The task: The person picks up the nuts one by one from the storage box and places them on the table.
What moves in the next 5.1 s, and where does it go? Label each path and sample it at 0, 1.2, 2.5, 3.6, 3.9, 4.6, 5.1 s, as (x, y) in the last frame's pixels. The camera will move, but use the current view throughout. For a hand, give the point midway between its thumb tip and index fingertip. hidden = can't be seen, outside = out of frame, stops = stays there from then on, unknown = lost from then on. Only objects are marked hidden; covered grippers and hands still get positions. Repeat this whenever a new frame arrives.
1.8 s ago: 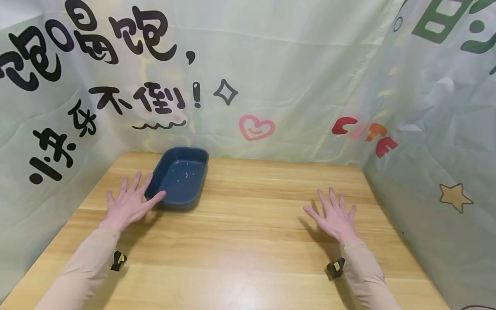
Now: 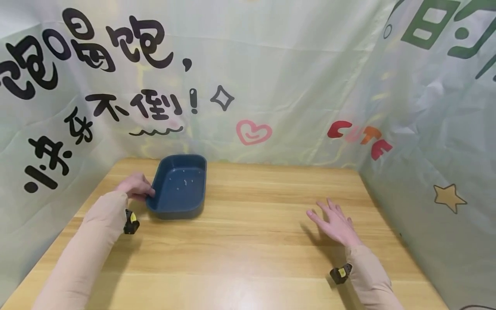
dark blue storage box: (178, 186) (208, 217) (209, 224) stops
left hand: (156, 197) (183, 229) (185, 234) stops
right hand: (320, 208) (303, 191) (224, 196) (225, 196) (224, 196) (222, 196) (225, 202)

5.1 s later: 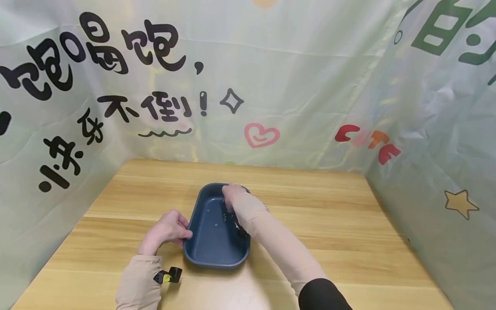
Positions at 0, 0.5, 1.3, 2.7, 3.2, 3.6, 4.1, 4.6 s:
small metal nut: hidden hidden (237, 203) (266, 203) (272, 213) (273, 218) (273, 223) (274, 224)
right hand: (232, 204) (235, 204) (237, 199) (271, 203) (276, 214) (278, 220) (278, 225) (279, 226)

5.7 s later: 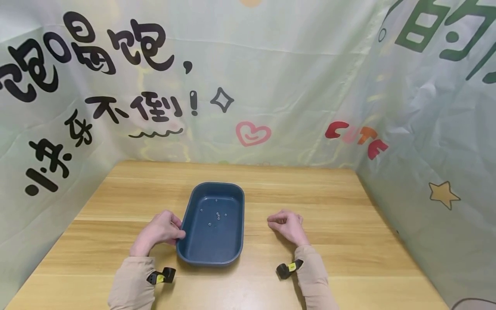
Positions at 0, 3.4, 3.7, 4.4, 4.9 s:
right hand: (274, 221) (224, 210) (224, 210) (222, 214) (224, 210)

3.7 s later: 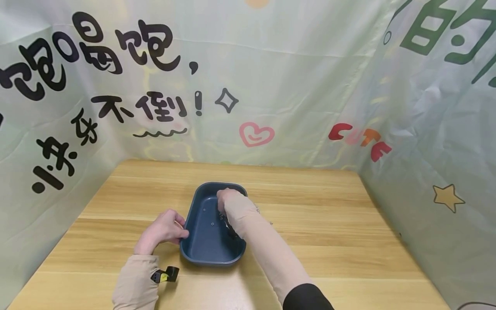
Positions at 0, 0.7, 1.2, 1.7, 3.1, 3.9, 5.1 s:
small metal nut: hidden hidden hidden (224, 209) (264, 202) (278, 216) (276, 223)
right hand: (227, 210) (226, 214) (228, 210) (226, 207) (268, 203) (282, 217) (280, 225)

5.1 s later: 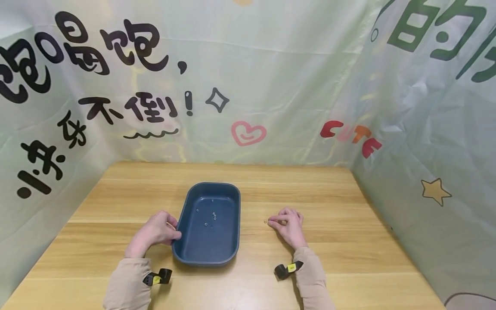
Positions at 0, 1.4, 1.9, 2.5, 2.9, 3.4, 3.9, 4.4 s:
right hand: (273, 223) (273, 223) (292, 203) (221, 204) (208, 219) stops

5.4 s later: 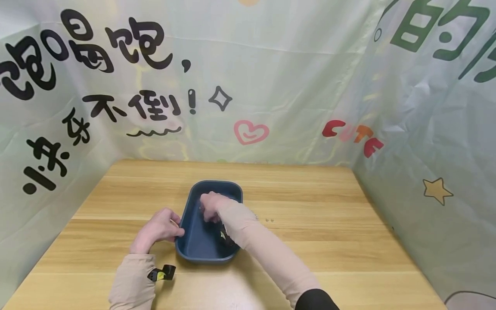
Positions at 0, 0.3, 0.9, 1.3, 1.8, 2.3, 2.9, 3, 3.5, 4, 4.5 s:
small metal nut: (207, 220) (209, 216) (214, 203) (226, 195) (244, 192) (270, 198) (280, 208) (279, 210) (277, 215) (276, 217) (276, 219)
right hand: (210, 220) (212, 216) (216, 205) (229, 197) (250, 192) (275, 200) (284, 210) (284, 211) (282, 216) (280, 219) (280, 220)

